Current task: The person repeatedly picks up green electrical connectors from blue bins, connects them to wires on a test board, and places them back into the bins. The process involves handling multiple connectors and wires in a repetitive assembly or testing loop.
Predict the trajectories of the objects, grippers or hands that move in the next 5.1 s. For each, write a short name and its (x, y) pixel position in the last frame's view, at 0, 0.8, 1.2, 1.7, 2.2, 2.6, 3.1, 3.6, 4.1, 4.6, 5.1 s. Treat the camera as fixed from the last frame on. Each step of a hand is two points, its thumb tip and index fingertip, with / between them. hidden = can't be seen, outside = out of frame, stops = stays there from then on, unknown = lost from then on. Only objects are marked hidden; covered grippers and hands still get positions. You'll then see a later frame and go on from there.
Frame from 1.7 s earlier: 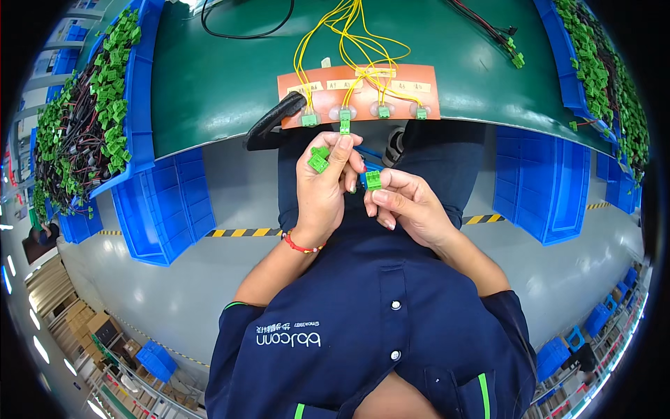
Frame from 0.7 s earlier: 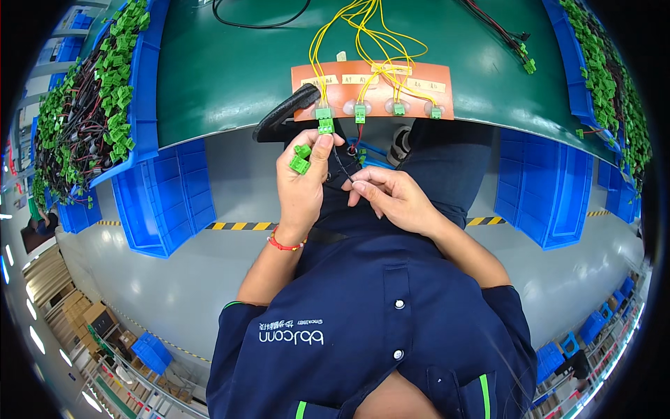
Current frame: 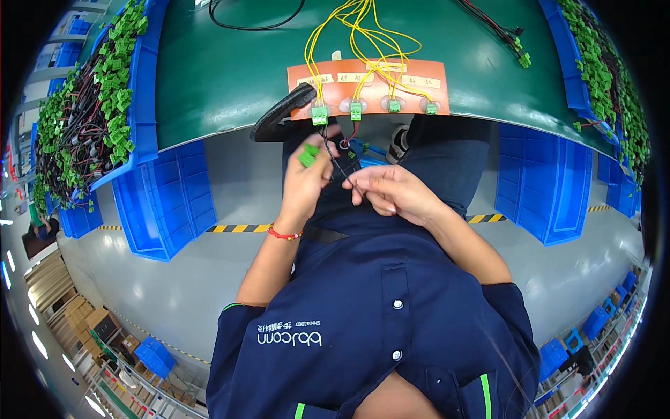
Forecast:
bunch of wire harnesses with green connectors: (308, 156) (297, 176) (335, 178) (312, 180) (320, 186) (339, 189) (359, 206) stops
red and black wire harness with green connectors: (345, 150) (360, 174) (364, 164) (358, 162) (358, 155) (366, 153) (364, 147) (364, 156) (364, 152) (367, 169) (368, 165)
left hand: (331, 146)/(337, 132) (323, 161)/(330, 149) (371, 166)/(372, 147) (338, 161)/(343, 173) (341, 173)/(342, 160) (361, 182)/(363, 178) (393, 209)/(402, 213) stops
right hand: (365, 176)/(350, 187) (391, 155)/(375, 153) (375, 171)/(363, 169) (399, 130)/(391, 136) (396, 128)/(392, 135) (417, 130)/(403, 126) (436, 139)/(426, 128) (426, 133)/(430, 144) (438, 142)/(438, 141) (432, 137)/(413, 136) (437, 130)/(408, 138)

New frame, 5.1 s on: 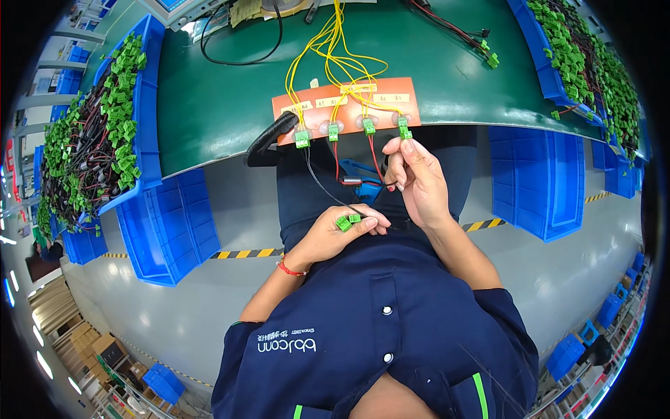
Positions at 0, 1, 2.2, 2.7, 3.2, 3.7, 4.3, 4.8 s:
bunch of wire harnesses with green connectors: (347, 222) (339, 199) (312, 208) (314, 197) (310, 189) (302, 193) (326, 188) (311, 181)
red and black wire harness with green connectors: (352, 181) (349, 172) (360, 233) (362, 217) (358, 216) (351, 216) (367, 207) hidden
red and black wire harness with green connectors: hidden hidden hidden (585, 74) hidden hidden (529, 187) (375, 182)
left hand: (376, 221)/(386, 226) (360, 191)/(373, 185) (335, 215)/(349, 220) (339, 192)/(357, 195) (336, 184)/(353, 187) (327, 184)/(346, 189) (354, 180)/(370, 184) (335, 170)/(353, 159)
right hand: (412, 141)/(386, 152) (447, 166)/(429, 174) (465, 209)/(452, 184) (596, 85)/(584, 66) unknown

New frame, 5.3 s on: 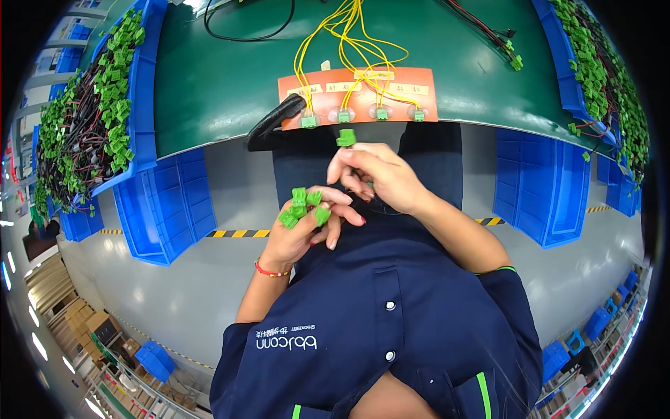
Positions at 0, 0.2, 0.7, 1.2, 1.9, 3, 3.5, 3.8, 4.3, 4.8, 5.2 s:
bunch of wire harnesses with green connectors: (297, 207) (275, 218) (261, 214) (315, 163) (313, 150) (300, 183) (332, 194) (316, 182) (350, 175) (358, 143) (364, 143)
red and black wire harness with green connectors: (345, 192) (325, 190) (317, 192) (360, 162) (357, 161) (364, 163) (367, 169) (366, 163) (383, 160) (379, 157) (377, 159)
left hand: (325, 203)/(347, 198) (307, 210)/(324, 194) (287, 201)/(301, 196) (347, 149)/(354, 146) (342, 133)/(352, 130) (322, 168)/(331, 162) (373, 178)/(375, 153) (348, 169)/(359, 155) (377, 167)/(373, 156) (367, 133)/(384, 137) (371, 133)/(387, 136)
right hand: (347, 151)/(336, 180) (317, 149)/(310, 180) (314, 136)/(315, 172) (375, 165)/(366, 158) (390, 175)/(381, 169) (445, 178)/(445, 168) (386, 176)/(371, 170) (404, 142)/(384, 163) (425, 135)/(402, 155) (403, 155)/(389, 141) (404, 152)/(392, 149)

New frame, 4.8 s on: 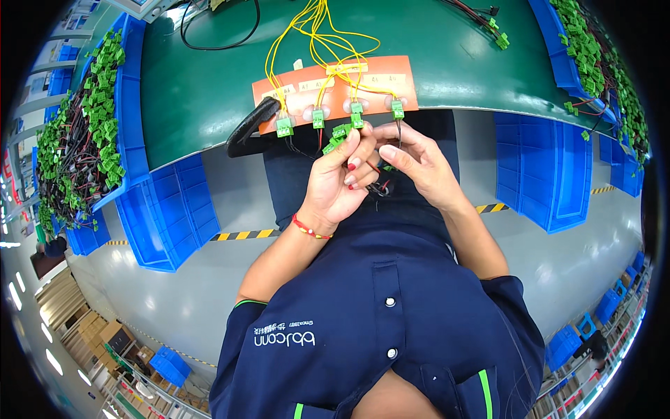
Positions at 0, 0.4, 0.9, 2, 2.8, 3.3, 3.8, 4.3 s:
bunch of wire harnesses with green connectors: (338, 139) (344, 139) (342, 137) (253, 188) (284, 172) (280, 155) (278, 156) (234, 215)
red and black wire harness with green connectors: (361, 152) (359, 154) (357, 155) (344, 167) (344, 167) (343, 186) (337, 191) (314, 228)
left hand: (347, 128)/(364, 132) (351, 128)/(367, 130) (351, 128)/(365, 131) (264, 166)/(284, 157) (306, 157)/(316, 152) (302, 134)/(333, 131) (305, 142)/(324, 156) (253, 214)/(285, 226)
right hand: (386, 148)/(371, 134) (387, 145)/(376, 143) (387, 150)/(375, 148) (337, 179)/(330, 171) (440, 160)/(424, 159) (453, 150)/(427, 154) (369, 140)/(350, 155) (582, 100)/(576, 89)

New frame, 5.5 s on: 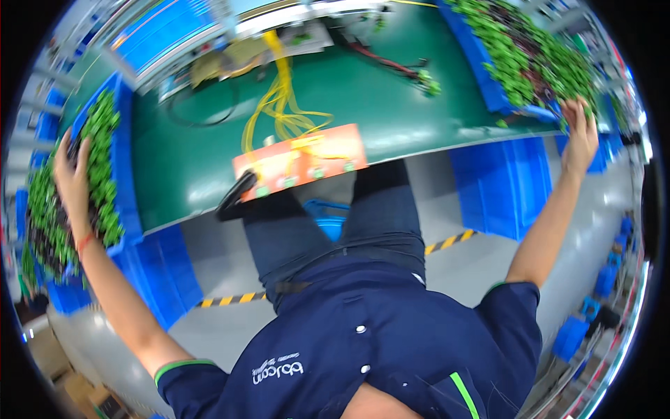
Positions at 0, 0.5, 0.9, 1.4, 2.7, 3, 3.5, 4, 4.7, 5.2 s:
red and black wire harness with green connectors: (567, 109) (615, 180) (331, 227) (321, 223) (290, 218) (293, 217) (309, 233) (319, 249) (310, 232) (313, 218)
left hand: (82, 141)/(71, 130) (189, 215)/(177, 190) (360, 238)/(352, 194) (315, 218)/(314, 200) (263, 202)/(281, 200) (303, 229)/(298, 214) (321, 231)/(322, 232) (323, 230)/(329, 255) (321, 233)/(323, 244) (320, 211)/(314, 191)
right hand: (580, 107)/(576, 97) (632, 193)/(636, 180) (359, 234)/(348, 218) (326, 215)/(317, 207) (303, 201)/(288, 199) (299, 198)/(284, 196) (319, 237)/(314, 227) (370, 193)/(366, 172) (352, 198)/(329, 194) (327, 192)/(313, 206)

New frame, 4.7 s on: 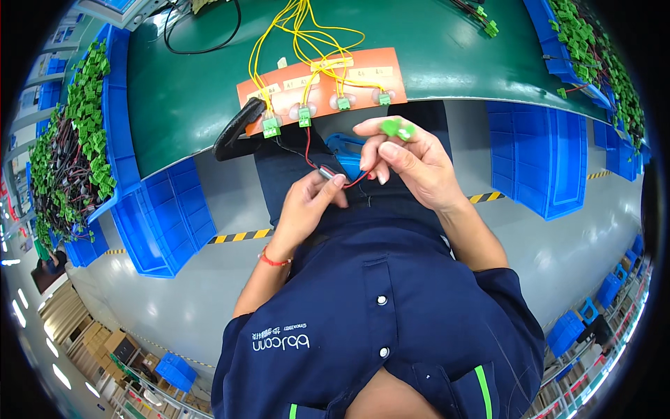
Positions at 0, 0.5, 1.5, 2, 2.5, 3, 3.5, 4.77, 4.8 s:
red and black wire harness with green connectors: (330, 175) (335, 160) (337, 156) (336, 154) (337, 157) (331, 164) (334, 171) (331, 195) (332, 194)
left hand: (343, 177)/(344, 189) (344, 151)/(338, 126) (347, 162)/(343, 141) (345, 163)/(336, 142) (372, 177)/(371, 157) (303, 161)/(291, 153) (320, 155)/(325, 170) (305, 137)/(324, 146) (305, 138)/(323, 146)
right hand: (387, 140)/(357, 131) (354, 128)/(336, 145) (362, 138)/(348, 123) (356, 146)/(359, 129) (392, 134)/(383, 132) (396, 118)/(370, 125) (381, 177)/(355, 162) (369, 136)/(349, 144) (363, 134)/(343, 149)

